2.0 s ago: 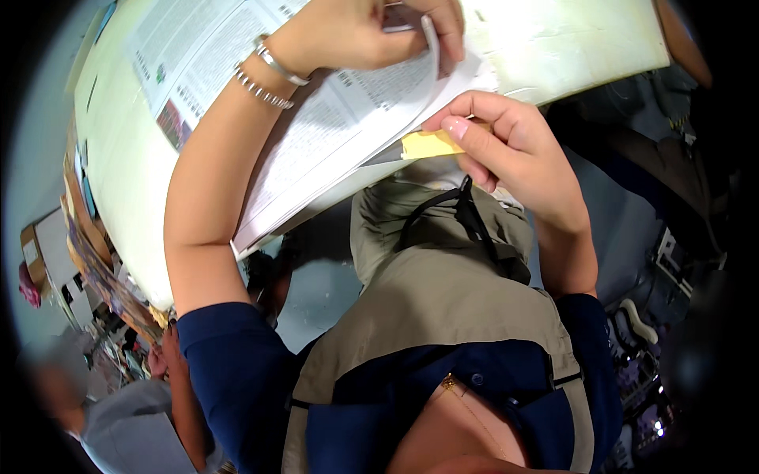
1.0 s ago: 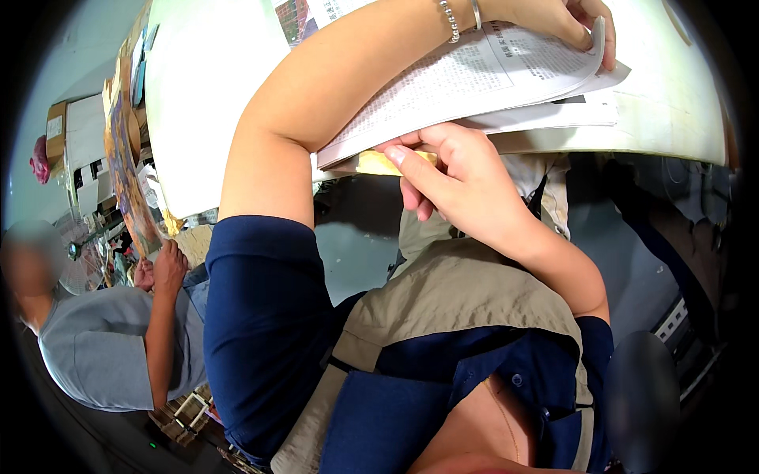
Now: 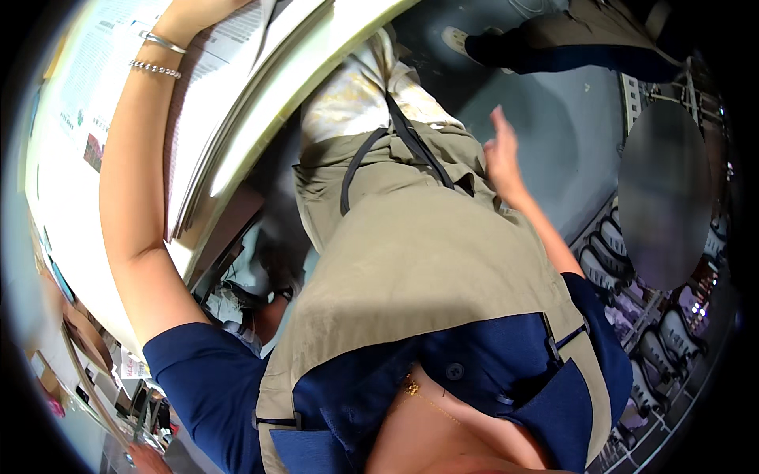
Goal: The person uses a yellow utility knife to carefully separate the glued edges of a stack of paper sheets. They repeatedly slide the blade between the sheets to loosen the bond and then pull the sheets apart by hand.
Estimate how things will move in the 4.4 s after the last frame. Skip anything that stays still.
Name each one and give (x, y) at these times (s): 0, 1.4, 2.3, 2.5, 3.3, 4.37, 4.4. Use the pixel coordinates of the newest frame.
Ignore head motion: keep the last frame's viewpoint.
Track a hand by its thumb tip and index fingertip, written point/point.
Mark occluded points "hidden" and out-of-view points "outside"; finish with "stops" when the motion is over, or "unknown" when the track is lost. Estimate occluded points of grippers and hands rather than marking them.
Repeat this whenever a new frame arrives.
stack of newspaper sheets: (178, 77) (196, 168) (148, 53) (150, 55) (140, 52) (140, 54) (134, 50)
left hand: outside outside outside outside (275, 1)/outside (256, 2)/outside (257, 2)/outside
right hand: (482, 136)/(495, 104) (384, 163)/(354, 121) (392, 96)/(390, 91) (375, 106)/(371, 103) (338, 256)/(333, 244) (461, 122)/(454, 103) (460, 131)/(453, 112)

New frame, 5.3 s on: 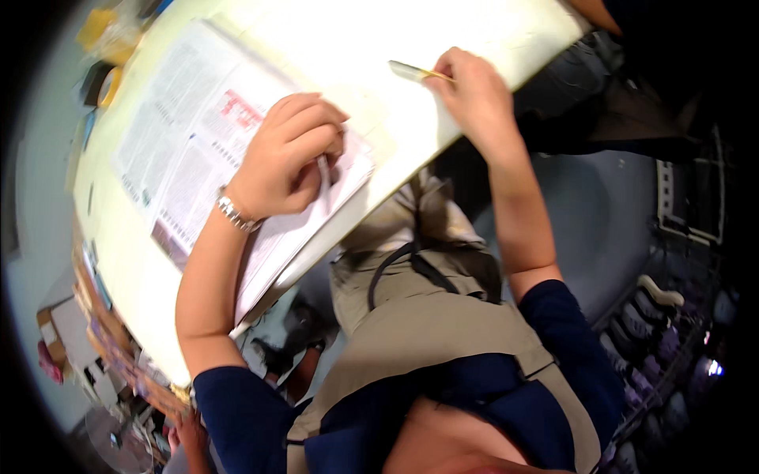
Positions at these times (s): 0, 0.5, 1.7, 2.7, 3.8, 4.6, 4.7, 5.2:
yellow utility knife: (427, 73) (431, 136) (423, 162) (391, 101) (390, 97) (415, 80) (414, 81) (402, 87)
stack of newspaper sheets: (225, 160) (220, 172) (212, 168) (220, 158) (211, 158) (216, 155) (217, 153) (223, 144)
left hand: (305, 162)/(328, 153) (301, 163)/(326, 155) (303, 171)/(314, 166) (355, 141)/(350, 149) (354, 130)/(347, 140) (356, 129)/(358, 136) (356, 129)/(360, 137) (367, 128)/(378, 121)
right hand: (433, 79)/(447, 71) (437, 140)/(436, 130) (431, 160)/(426, 144) (399, 124)/(413, 137) (397, 117)/(415, 129) (403, 114)/(415, 112) (402, 115)/(415, 115) (392, 127)/(396, 118)

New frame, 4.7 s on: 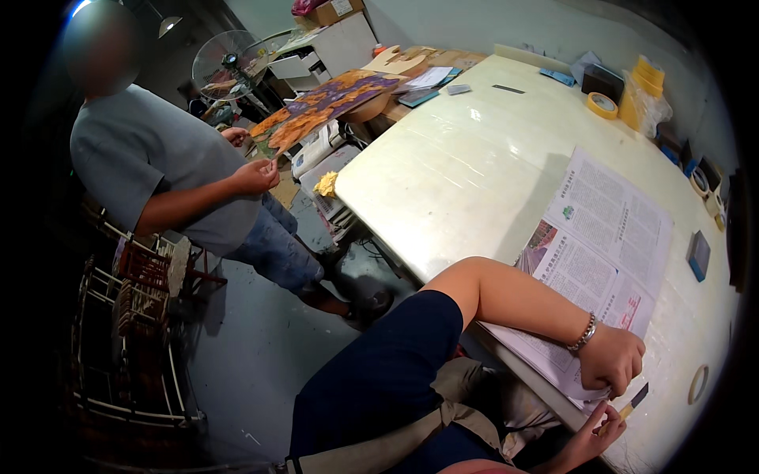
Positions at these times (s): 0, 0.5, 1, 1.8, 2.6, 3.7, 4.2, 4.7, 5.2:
yellow utility knife: (629, 408) (629, 406) (625, 413) (607, 423) (596, 384) (546, 378) (495, 338) (544, 416) (588, 440)
stack of newspaper sheets: (588, 271) (589, 270) (590, 276) (611, 307) (633, 294) (564, 315) (559, 302) (576, 307) (597, 310)
left hand: (604, 383)/(601, 388) (601, 386)/(606, 393) (592, 388)/(603, 392) (596, 360)/(601, 379) (595, 346)/(601, 361) (629, 366)/(630, 362) (636, 353)/(645, 349) (631, 360)/(636, 349) (602, 360)/(603, 373)
right hand: (606, 404)/(604, 411) (602, 403)/(607, 404) (600, 413)/(600, 413) (614, 432)/(612, 422) (604, 386)/(597, 380) (555, 387)/(549, 376) (502, 346)/(496, 338) (556, 429)/(556, 417) (586, 455)/(591, 445)

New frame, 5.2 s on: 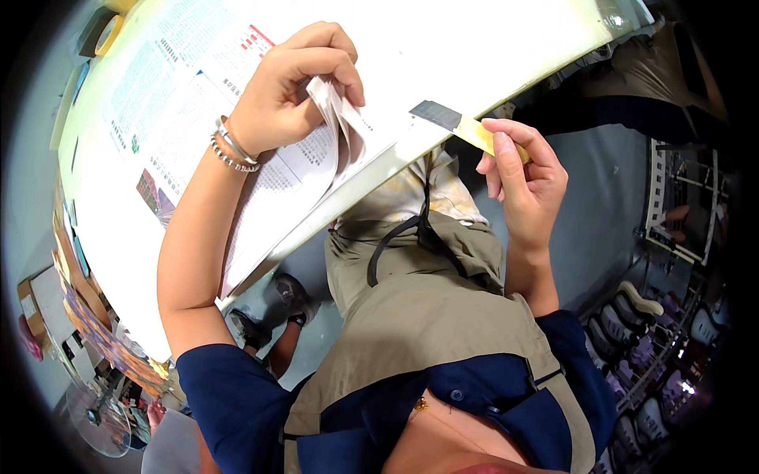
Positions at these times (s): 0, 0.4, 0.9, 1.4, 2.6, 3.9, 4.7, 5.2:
yellow utility knife: (470, 130) (461, 130) (463, 84) (399, 78) (425, 67) (462, 156) (408, 137) (357, 185)
stack of newspaper sheets: (225, 124) (229, 114) (225, 114) (219, 114) (217, 114) (238, 112) (241, 120) (236, 163)
left hand: (324, 101)/(347, 99) (336, 114)/(330, 99) (322, 140)/(321, 111) (319, 142)/(315, 113) (312, 149)/(314, 117) (334, 146)/(368, 107) (330, 113)/(370, 103) (366, 77)/(367, 85)
right hand: (497, 139)/(482, 126) (487, 136)/(473, 125) (482, 129)/(456, 116) (382, 118)/(393, 123) (422, 95)/(423, 109) (477, 113)/(515, 167) (434, 113)/(411, 127) (373, 165)/(358, 174)

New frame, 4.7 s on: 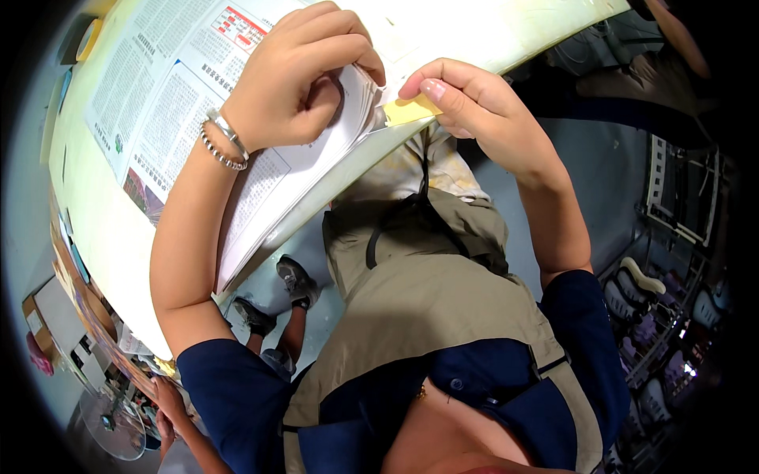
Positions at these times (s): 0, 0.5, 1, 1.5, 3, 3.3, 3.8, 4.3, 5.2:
yellow utility knife: (401, 111) (349, 165) (255, 261) (372, 214) (429, 56) (399, 47) (395, 55) (465, 59) (430, 86)
stack of newspaper sheets: (219, 107) (220, 153) (239, 151) (203, 153) (223, 97) (212, 97) (205, 96) (210, 95) (218, 96)
left hand: (314, 91)/(357, 77) (351, 51)/(353, 59) (339, 38)/(331, 23) (339, 56)/(317, 69) (308, 119)/(312, 97) (294, 123)/(303, 100) (295, 126)/(297, 102) (296, 128)/(299, 99) (309, 104)/(342, 92)
right hand: (428, 85)/(404, 101) (364, 143)/(349, 154) (258, 252)/(261, 251) (397, 202)/(380, 201) (413, 116)/(414, 103) (379, 95)/(383, 90) (374, 99)/(383, 97) (513, 62)/(479, 50) (448, 61)/(423, 75)

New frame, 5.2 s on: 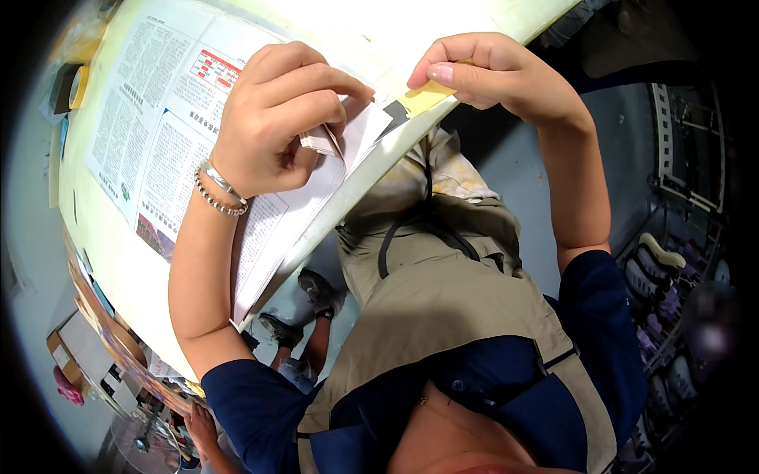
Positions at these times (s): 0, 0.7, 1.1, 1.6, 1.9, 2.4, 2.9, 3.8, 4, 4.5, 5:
yellow utility knife: (415, 102) (337, 198) (285, 267) (269, 316) (423, 158) (452, 118) (446, 128) (364, 63) (363, 71) (391, 56) (437, 97)
stack of newspaper sheets: (208, 145) (218, 190) (222, 208) (229, 190) (198, 203) (213, 151) (210, 141) (194, 145) (192, 146) (195, 142) (202, 144)
left hand: (298, 137)/(326, 123) (296, 118)/(309, 109) (298, 71)/(286, 78) (273, 45)/(257, 46) (289, 98)/(284, 90) (289, 142)/(304, 127) (283, 144)/(302, 120) (292, 151)/(294, 141) (287, 153)/(286, 142) (289, 163)/(283, 140) (303, 149)/(301, 135)
right hand: (429, 75)/(407, 90) (350, 177)/(336, 186) (289, 260)/(292, 260) (270, 308)/(271, 309) (455, 163)/(431, 153) (481, 122)/(461, 112) (474, 131)/(455, 122) (356, 122)/(362, 119) (350, 127)/(361, 124) (397, 89)/(388, 81) (479, 79)/(443, 84)

